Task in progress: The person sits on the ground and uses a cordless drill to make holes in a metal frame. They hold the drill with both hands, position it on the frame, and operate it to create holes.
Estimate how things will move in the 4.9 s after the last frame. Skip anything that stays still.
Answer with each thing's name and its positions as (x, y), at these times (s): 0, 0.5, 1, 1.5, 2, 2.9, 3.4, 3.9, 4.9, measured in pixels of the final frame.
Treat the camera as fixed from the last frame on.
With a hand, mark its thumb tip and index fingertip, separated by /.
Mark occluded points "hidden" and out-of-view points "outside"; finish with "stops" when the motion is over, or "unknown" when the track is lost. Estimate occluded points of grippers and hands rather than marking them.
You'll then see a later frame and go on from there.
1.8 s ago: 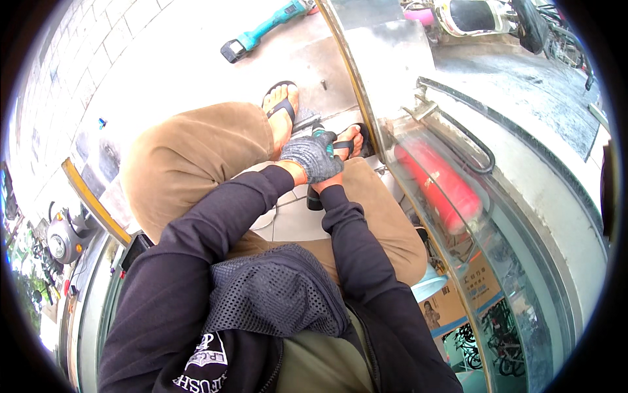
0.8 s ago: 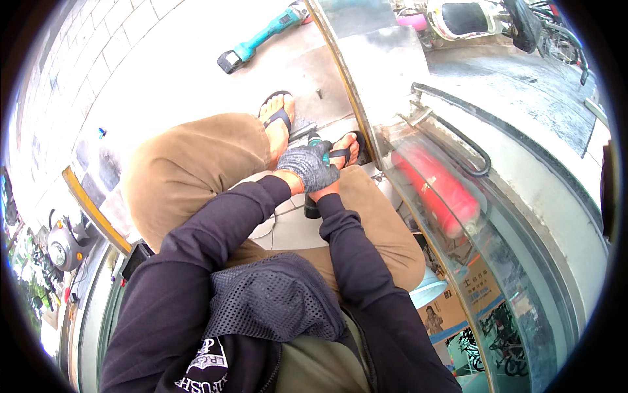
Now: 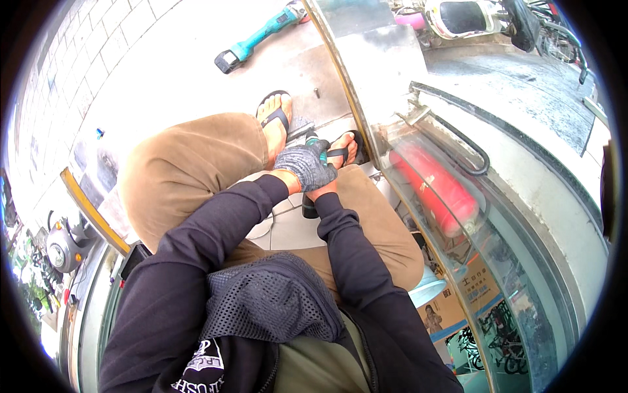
teal cordless drill: (319, 155) (319, 154) (320, 154) (320, 153) (319, 154) (318, 154) (321, 154) (322, 154) (326, 186)
loose grey work glove: (299, 122) (299, 122) (299, 122) (299, 122) (299, 122) (299, 122) (299, 122) (299, 122) (266, 130)
right hand: (300, 171)/(306, 162) (301, 168)/(308, 157) (301, 170)/(307, 157) (300, 170)/(307, 159) (298, 171)/(306, 161) (300, 171)/(307, 161) (302, 169)/(309, 158) (302, 168)/(310, 156) (315, 200)/(329, 184)

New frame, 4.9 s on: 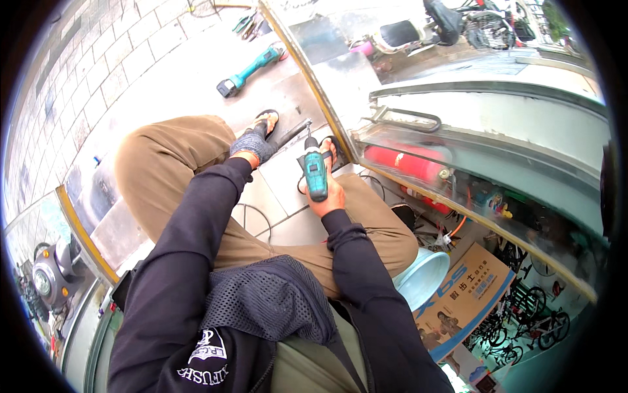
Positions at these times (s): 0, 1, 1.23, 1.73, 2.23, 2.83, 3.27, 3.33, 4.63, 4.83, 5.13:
teal cordless drill: (315, 172) (364, 148) (357, 150) (354, 145) (314, 180) (330, 163) (350, 137) (349, 135) (365, 131) (352, 140) (343, 147)
short metal tube: (289, 136) (267, 123) (270, 116) (260, 131) (255, 111) (261, 95) (294, 88) (294, 88) (280, 85) (259, 79) (259, 81)
loose grey work glove: (261, 130) (232, 146) (251, 140) (238, 146) hidden hidden hidden hidden (287, 74) (266, 137) (262, 129)
left hand: (274, 144)/(263, 124) (268, 120)/(269, 119) (266, 122)/(274, 120) (271, 128)/(268, 126) (268, 120)/(267, 114) (262, 106)/(256, 104) (284, 99)/(279, 93) (282, 101)/(278, 93) (284, 87)/(285, 71) (278, 82)/(275, 71) (277, 85)/(272, 77)
right hand: (307, 186)/(317, 170) (351, 166)/(341, 158) (350, 164)/(337, 160) (345, 162)/(333, 155) (314, 172)/(312, 155) (312, 167)/(311, 150) (355, 141)/(338, 143) (355, 140)/(338, 144) (348, 146)/(338, 138) (328, 153)/(326, 143) (323, 149)/(331, 136)

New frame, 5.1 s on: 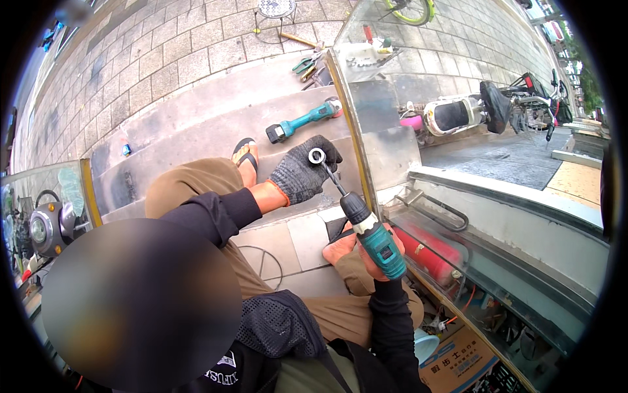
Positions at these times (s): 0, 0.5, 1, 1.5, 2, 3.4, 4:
teal cordless drill: (377, 243) (372, 236) (371, 242) (364, 244) (362, 248) (361, 234) (362, 226)
short metal tube: (317, 157) (300, 153) (297, 150) (296, 154) (297, 154) (303, 165) (302, 166)
loose grey work glove: (309, 206) (305, 192) (305, 193) (302, 195) (303, 194) (297, 205) (291, 207)
left hand: (334, 169)/(331, 161) (320, 166)/(318, 156) (320, 164)/(316, 155) (317, 177)/(317, 159) (318, 169)/(315, 159) (315, 185)/(315, 181) (314, 178)/(305, 180)
right hand: (358, 239)/(368, 230) (346, 247)/(345, 241) (343, 250)/(364, 214) (352, 249)/(358, 244) (355, 251)/(364, 246) (350, 243)/(356, 228) (348, 239)/(350, 233)

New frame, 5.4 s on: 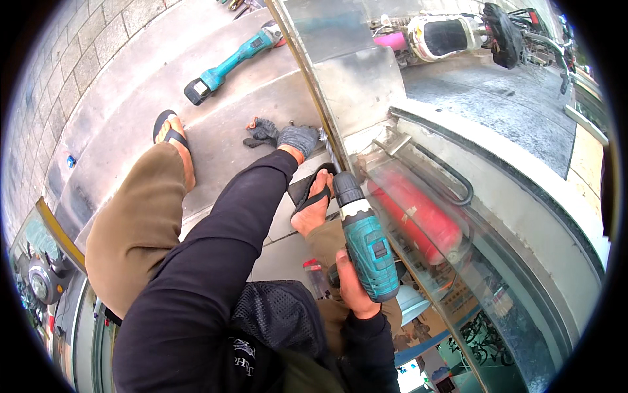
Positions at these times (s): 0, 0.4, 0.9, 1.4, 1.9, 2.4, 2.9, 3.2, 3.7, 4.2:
teal cordless drill: (367, 242) (374, 248) (352, 292) (341, 269) (376, 256) (357, 251) (344, 242) (347, 240) (360, 238) (362, 239)
short metal tube: (322, 136) (289, 144) (249, 154) (254, 147) (233, 178) (232, 169) (227, 177) (224, 183) (231, 197) (219, 166)
loose grey work glove: (261, 133) (265, 178) hidden hidden hidden hidden hidden (228, 225) (227, 226) hidden
left hand: (312, 136)/(308, 134) (288, 167)/(274, 156) (240, 182)/(223, 166) (245, 177)/(232, 152) (248, 185)/(252, 162) (241, 181)/(243, 157) (238, 182)/(240, 158) (236, 221)/(238, 204) (221, 210)/(232, 172) (230, 207)/(243, 175)
right hand: (340, 253)/(343, 251) (350, 264)/(354, 255) (314, 302)/(321, 295) (315, 285)/(321, 274) (343, 270)/(345, 263) (329, 266)/(330, 259) (319, 260)/(322, 252) (324, 257)/(329, 247) (333, 254)/(336, 244) (332, 254)/(335, 244)

